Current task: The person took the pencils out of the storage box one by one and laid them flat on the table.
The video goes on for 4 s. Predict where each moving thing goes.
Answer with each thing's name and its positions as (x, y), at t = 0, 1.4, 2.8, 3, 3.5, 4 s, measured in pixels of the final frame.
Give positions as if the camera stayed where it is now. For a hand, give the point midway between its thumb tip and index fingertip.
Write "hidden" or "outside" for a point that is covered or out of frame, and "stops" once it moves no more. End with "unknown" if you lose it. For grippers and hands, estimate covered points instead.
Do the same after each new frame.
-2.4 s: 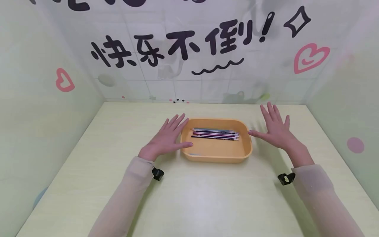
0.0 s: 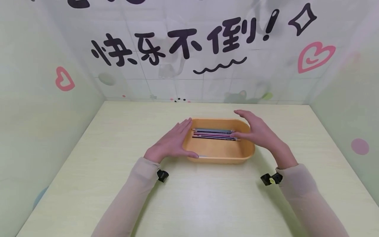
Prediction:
dark striped pencil with blunt end: (216, 139) (216, 139) (216, 146) (216, 145) (218, 145) (225, 142)
right hand: (228, 123) (211, 137) (214, 147) (213, 146) (216, 145) (224, 144)

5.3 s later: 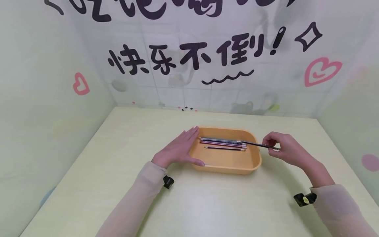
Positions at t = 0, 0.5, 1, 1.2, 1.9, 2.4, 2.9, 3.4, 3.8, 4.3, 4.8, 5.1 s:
dark striped pencil with blunt end: (262, 145) (271, 143) (279, 142) (282, 142) (282, 144) (279, 147) stops
right hand: (261, 148) (269, 146) (277, 144) (280, 144) (280, 145) (275, 148) (273, 149) (271, 149) (268, 145) (263, 142) (257, 143) (254, 143)

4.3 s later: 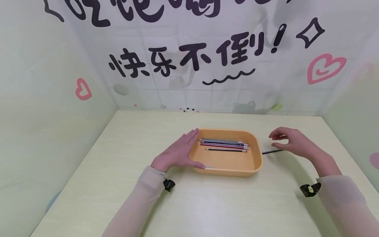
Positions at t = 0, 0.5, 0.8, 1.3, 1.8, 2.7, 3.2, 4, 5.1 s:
right hand: (265, 142) (259, 143) (256, 144) (251, 146) (242, 149) (226, 150) (222, 150) (225, 153) (223, 155)

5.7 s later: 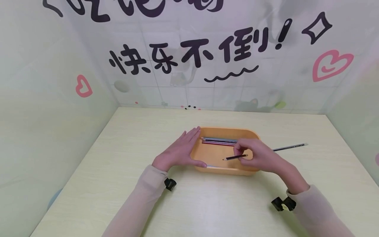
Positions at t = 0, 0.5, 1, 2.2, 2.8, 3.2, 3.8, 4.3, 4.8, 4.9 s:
dark striped pencil with sharpened tip: (241, 156) (260, 156) (281, 156) (288, 153) (286, 154) stops
right hand: (233, 158) (252, 160) (272, 159) (284, 154) (282, 155) stops

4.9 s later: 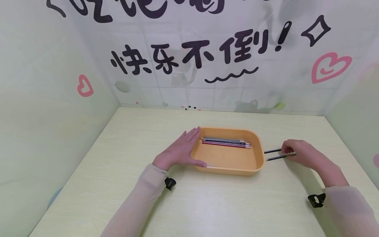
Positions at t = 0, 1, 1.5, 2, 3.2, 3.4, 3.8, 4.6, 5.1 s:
right hand: (279, 156) (278, 155) (275, 152) (269, 150) (256, 147) (254, 147) (248, 147) (235, 146) (227, 146)

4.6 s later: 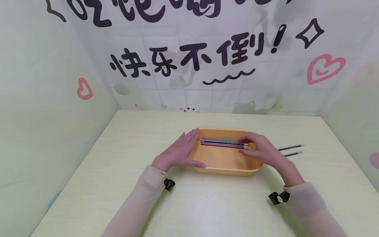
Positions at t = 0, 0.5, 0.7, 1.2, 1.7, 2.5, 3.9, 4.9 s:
red striped pencil: (224, 146) (224, 146) (224, 146) (224, 146) (224, 146) (225, 154) (227, 155) (258, 152)
right hand: (233, 147) (226, 147) (224, 147) (220, 148) (220, 150) (223, 153) (226, 157) (252, 153)

